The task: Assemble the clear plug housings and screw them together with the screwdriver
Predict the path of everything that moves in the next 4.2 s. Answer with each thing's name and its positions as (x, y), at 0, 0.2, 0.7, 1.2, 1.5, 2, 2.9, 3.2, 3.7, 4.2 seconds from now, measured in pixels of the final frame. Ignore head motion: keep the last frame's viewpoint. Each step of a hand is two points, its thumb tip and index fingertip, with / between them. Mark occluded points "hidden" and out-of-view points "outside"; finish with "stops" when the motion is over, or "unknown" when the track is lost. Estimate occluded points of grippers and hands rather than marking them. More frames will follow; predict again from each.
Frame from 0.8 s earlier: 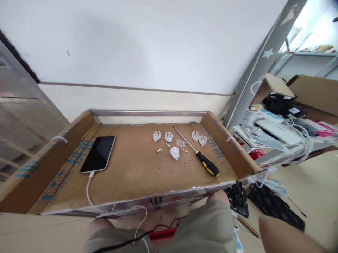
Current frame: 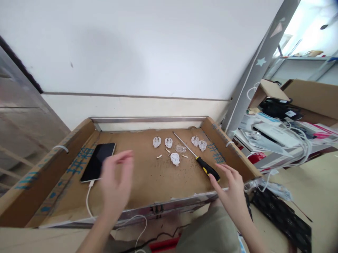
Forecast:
black and yellow screwdriver: (200, 161) (197, 160) (204, 161) (206, 162) (206, 162) (206, 162) (227, 125) (218, 146) (241, 136) (219, 141)
clear plug cover: (181, 149) (181, 149) (181, 149) (181, 149) (179, 147) (180, 165) (175, 166) stops
right hand: (213, 177)/(217, 167) (201, 168)/(203, 161) (209, 171)/(212, 165) (188, 153)/(187, 146) (182, 149)/(186, 146) (190, 170)/(195, 163) (228, 111)/(243, 101) (220, 123)/(228, 114) (233, 111)/(237, 127) (217, 112)/(223, 128)

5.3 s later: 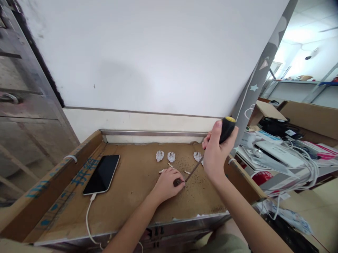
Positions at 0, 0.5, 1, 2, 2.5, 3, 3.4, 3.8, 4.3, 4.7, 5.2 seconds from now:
black and yellow screwdriver: (211, 146) (214, 145) (214, 145) (205, 145) (200, 143) (200, 143) (201, 145) (199, 145) (199, 145) (200, 146) (207, 147)
right hand: (219, 124)/(219, 128) (227, 118)/(225, 124) (226, 119)/(224, 126) (209, 132)/(204, 135) (194, 121)/(196, 122) (199, 117)/(201, 123) (205, 113)/(199, 125) (208, 116)/(193, 123) (214, 113)/(194, 122) (219, 111)/(195, 127) (226, 116)/(212, 124)

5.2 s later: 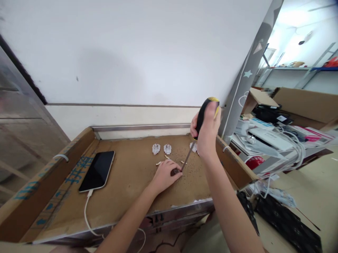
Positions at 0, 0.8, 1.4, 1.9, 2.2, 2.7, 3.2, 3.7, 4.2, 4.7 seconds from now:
black and yellow screwdriver: (197, 134) (201, 136) (206, 137) (203, 137) (202, 137) (205, 137) (202, 138) (189, 133) (189, 132) (194, 133)
right hand: (216, 101)/(204, 112) (232, 106)/(203, 116) (241, 109)/(211, 116) (238, 109)/(209, 116) (235, 109)/(206, 117) (240, 111)/(209, 116) (236, 108)/(206, 116) (180, 110)/(185, 121) (182, 114)/(187, 113) (189, 113)/(199, 109)

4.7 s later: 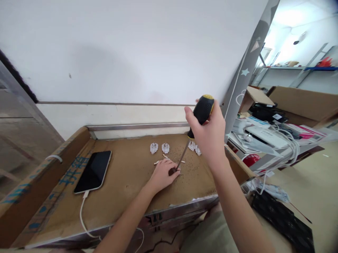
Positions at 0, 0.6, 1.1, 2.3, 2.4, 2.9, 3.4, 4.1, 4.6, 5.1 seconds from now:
black and yellow screwdriver: (192, 131) (196, 132) (176, 131) (181, 131) (185, 129) (185, 134) (185, 134) (188, 135) (189, 135) (190, 135)
right hand: (186, 111)/(196, 107) (208, 108)/(195, 117) (166, 101)/(168, 112) (166, 104)/(177, 105) (175, 107)/(184, 106) (180, 111)/(186, 99) (185, 126)/(176, 116) (188, 130)/(177, 118) (193, 127)/(181, 122) (195, 127)/(180, 118)

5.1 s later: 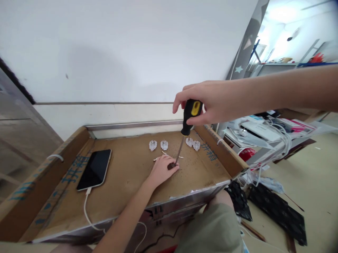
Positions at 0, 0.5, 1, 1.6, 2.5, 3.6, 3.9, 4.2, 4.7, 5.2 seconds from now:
black and yellow screwdriver: (186, 130) (187, 131) (187, 132) (192, 129) (189, 133) (210, 147) (203, 171) (198, 165) stops
left hand: (179, 167)/(177, 167) (179, 167)/(177, 167) (179, 167)/(177, 167) (178, 166)/(177, 167) (177, 166)/(176, 166) (162, 153)/(163, 154) (169, 152)/(168, 153) (165, 149)/(166, 147) (152, 144)/(152, 141) (156, 147)/(156, 142)
right hand: (190, 122)/(177, 114) (193, 125)/(178, 118) (189, 127)/(179, 118) (197, 125)/(188, 118) (193, 127)/(185, 122) (218, 153)/(215, 144) (210, 182)/(207, 172) (202, 173)/(201, 166) stops

